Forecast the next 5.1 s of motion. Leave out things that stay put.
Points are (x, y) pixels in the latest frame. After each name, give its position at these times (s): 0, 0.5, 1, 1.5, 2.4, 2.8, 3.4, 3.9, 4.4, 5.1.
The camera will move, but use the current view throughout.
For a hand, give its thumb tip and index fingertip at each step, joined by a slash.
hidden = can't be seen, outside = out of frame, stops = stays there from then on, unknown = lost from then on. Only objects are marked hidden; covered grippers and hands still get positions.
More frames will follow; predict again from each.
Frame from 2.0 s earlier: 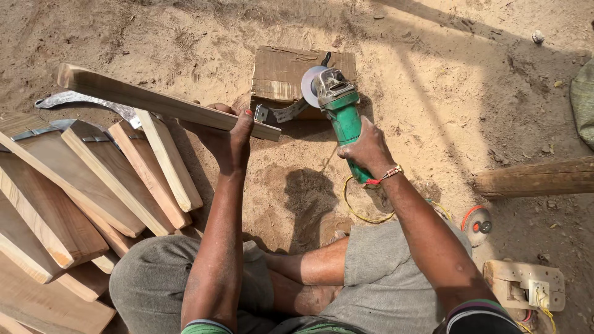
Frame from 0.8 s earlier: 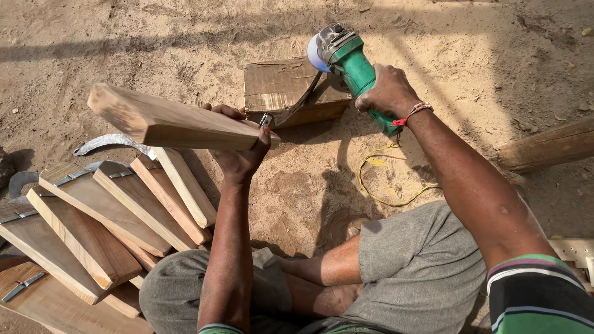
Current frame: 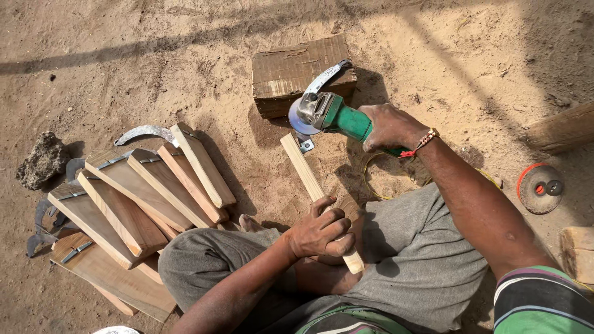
green angle grinder: (345, 121) (350, 112) (344, 120) (348, 102) (358, 73) (358, 79) (335, 99) (336, 95) (334, 108) (336, 97)
wooden board cutter with curved blade: (321, 202) (327, 205) (329, 209) (331, 210) (336, 207) (335, 202) (327, 204) (322, 203) stops
left hand: (347, 235)/(351, 238) (358, 232)/(358, 236) (365, 241)/(363, 239) (368, 242)/(366, 241) (371, 250)/(376, 244) (373, 241)/(373, 238) (362, 241)/(360, 238) (357, 241)/(354, 238) (353, 234)/(349, 232) (352, 235)/(350, 232)
right hand: (365, 145)/(363, 121) (368, 148)/(368, 120) (361, 150)/(367, 122) (361, 138)/(371, 110) (372, 116)/(384, 84) (374, 112)/(384, 77) (355, 134)/(357, 101) (354, 136)/(359, 105) (352, 142)/(355, 108) (349, 135)/(357, 107)

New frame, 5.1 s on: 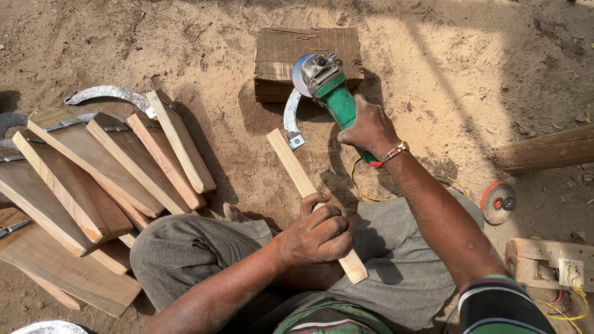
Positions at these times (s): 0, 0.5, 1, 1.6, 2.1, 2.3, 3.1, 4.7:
green angle grinder: (336, 97) (363, 73) (330, 84) (332, 82) (353, 82) (342, 115) (370, 75) (456, 75)
wooden board cutter with curved blade: (317, 205) (300, 195) (156, 107) (156, 105) (284, 195) (306, 199) (295, 194) (222, 13)
left hand: (347, 241)/(349, 238) (322, 225)/(298, 193) (132, 96)/(90, 87) (145, 92)/(99, 79) (302, 219)/(298, 210) (331, 233)/(339, 235) (325, 224)/(324, 212) (261, 12)/outside
right hand: (344, 137)/(355, 111) (364, 114)/(378, 86) (332, 121)/(344, 97) (338, 119)/(350, 92) (364, 121)/(370, 95) (356, 152)/(359, 128) (368, 111)/(381, 88) (439, 96)/(444, 82)

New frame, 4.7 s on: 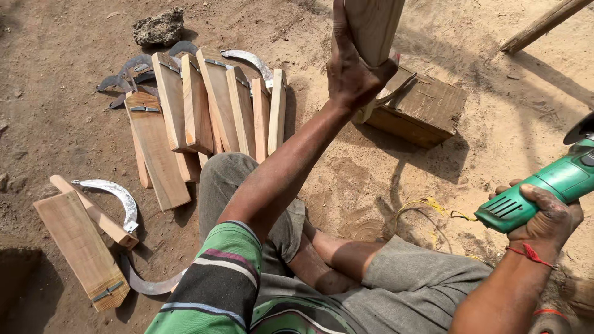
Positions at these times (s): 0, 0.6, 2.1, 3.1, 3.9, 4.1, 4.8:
green angle grinder: (552, 181) (572, 196) (582, 204) (559, 197) (483, 214) (459, 219) (487, 220)
wooden board cutter with curved blade: (373, 37) (440, 67) (390, 95) (358, 105) (119, 210) (41, 245) (41, 245)
left hand: (401, 48)/(341, 3) (455, 73)/(442, 15) (423, 51)/(407, 5) (382, 90)/(363, 67) (51, 172)/(26, 174) (205, 194)/(184, 191) (298, 208)/(288, 179)
right hand: (525, 191)/(537, 183) (539, 202)/(562, 192) (539, 212)/(556, 200) (524, 205)/(537, 195) (268, 206)/(273, 189) (279, 199)/(284, 183) (371, 169)/(376, 158)

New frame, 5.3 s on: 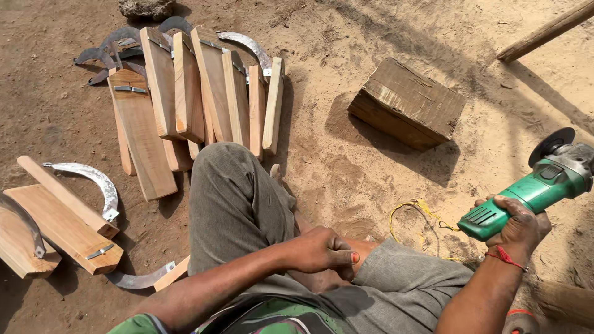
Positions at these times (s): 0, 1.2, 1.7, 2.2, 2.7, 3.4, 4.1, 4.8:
green angle grinder: (529, 193) (527, 195) (526, 197) (473, 222) (470, 216) (498, 200) (495, 184) (458, 157)
wooden board cutter with dark curved blade: (142, 135) (142, 135) (142, 135) (142, 135) (137, 122) (210, 115) (354, 206) (361, 207)
left hand: (359, 267)/(353, 273) outside (251, 192)/(314, 198) (144, 157)/(117, 160) (179, 174)/(121, 149) (209, 162)/(237, 141) (359, 225)/(342, 193) (365, 233)/(346, 199)
right hand: (499, 199)/(518, 194) (491, 204)/(505, 200) (494, 206)/(509, 199) (421, 182)/(431, 169) (428, 168)/(440, 157) (480, 197)/(494, 188) (466, 195)/(479, 189) (440, 187)/(472, 163)

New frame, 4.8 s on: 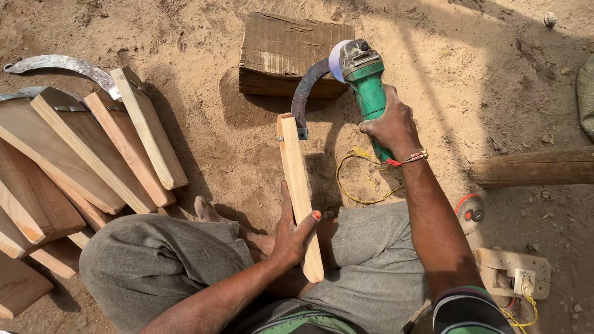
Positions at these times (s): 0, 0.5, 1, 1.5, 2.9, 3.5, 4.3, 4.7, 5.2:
green angle grinder: (367, 88) (366, 89) (379, 82) (376, 87) (337, 97) (336, 91) (331, 102) (333, 98) (323, 106)
wooden board cutter with dark curved blade: (300, 197) (309, 207) (308, 207) (307, 205) (277, 160) (271, 159) (271, 170) (268, 168) (273, 173)
left hand: (316, 215)/(283, 184) (318, 224)/(290, 192) (318, 221)/(291, 188) (314, 219)/(290, 188) (280, 173)/(277, 165) (275, 168)/(271, 163) (277, 189)/(265, 148) (275, 186)/(270, 166) (279, 193)/(265, 157)
right hand: (362, 126)/(381, 88) (364, 126)/(385, 88) (369, 122)/(391, 90) (368, 125)/(388, 97) (344, 134)/(355, 101) (340, 130)/(352, 101) (342, 137)/(352, 99) (340, 138)/(351, 106) (337, 137)/(347, 103)

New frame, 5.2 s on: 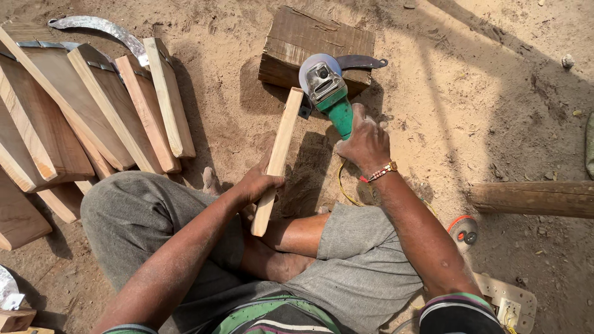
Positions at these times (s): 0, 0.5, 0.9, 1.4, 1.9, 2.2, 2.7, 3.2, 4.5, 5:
green angle grinder: (335, 106) (343, 90) (336, 85) (341, 111) (341, 102) (340, 106) (343, 114) (341, 114) (347, 85) (350, 87)
wooden board cutter with dark curved blade: (278, 161) (280, 161) (271, 155) (269, 159) (269, 140) stops
left hand: (279, 183)/(272, 148) (286, 188)/(274, 164) (268, 182)/(259, 177) (266, 178)/(256, 161) (337, 156)/(332, 148) (354, 115)/(355, 126) (363, 119)/(363, 121) (355, 121)/(357, 119) (355, 88)/(364, 101) (360, 88)/(366, 95)
right hand: (345, 138)/(358, 106) (346, 132)/(361, 105) (341, 124)/(354, 96) (346, 143)/(359, 115) (339, 139)/(359, 115) (347, 141)/(360, 116) (359, 163)/(367, 113) (352, 160)/(358, 106) (352, 138)/(367, 82) (347, 136)/(368, 90)

